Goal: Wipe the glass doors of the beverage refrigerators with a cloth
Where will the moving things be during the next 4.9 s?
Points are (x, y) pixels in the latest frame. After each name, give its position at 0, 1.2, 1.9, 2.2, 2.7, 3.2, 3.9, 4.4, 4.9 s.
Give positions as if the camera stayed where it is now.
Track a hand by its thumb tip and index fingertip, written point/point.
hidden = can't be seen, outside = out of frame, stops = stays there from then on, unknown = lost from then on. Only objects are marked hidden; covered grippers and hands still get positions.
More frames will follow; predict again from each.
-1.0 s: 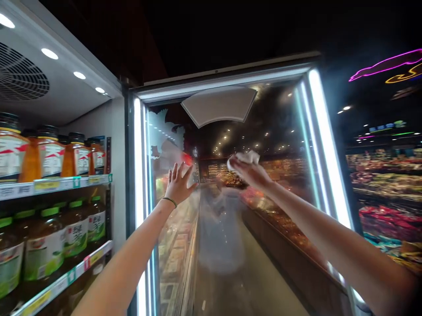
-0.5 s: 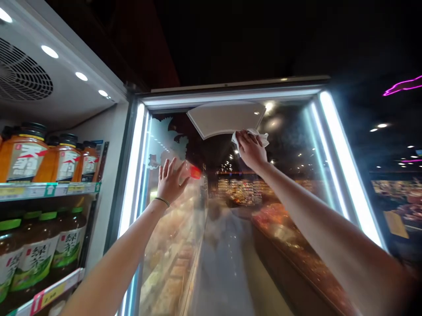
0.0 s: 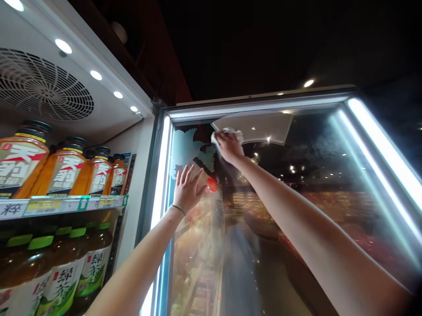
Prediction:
white wiping cloth: (228, 136) hidden (256, 140) (285, 139) (303, 145) (321, 147) (303, 134) (308, 126) (293, 126)
left hand: (205, 184)/(202, 169) (200, 183)/(191, 174) (201, 184)/(198, 170) (203, 183)/(199, 170) (258, 181)/(254, 167) (263, 180)/(258, 165) (281, 166)/(274, 150) (288, 164)/(283, 151) (287, 165)/(283, 150)

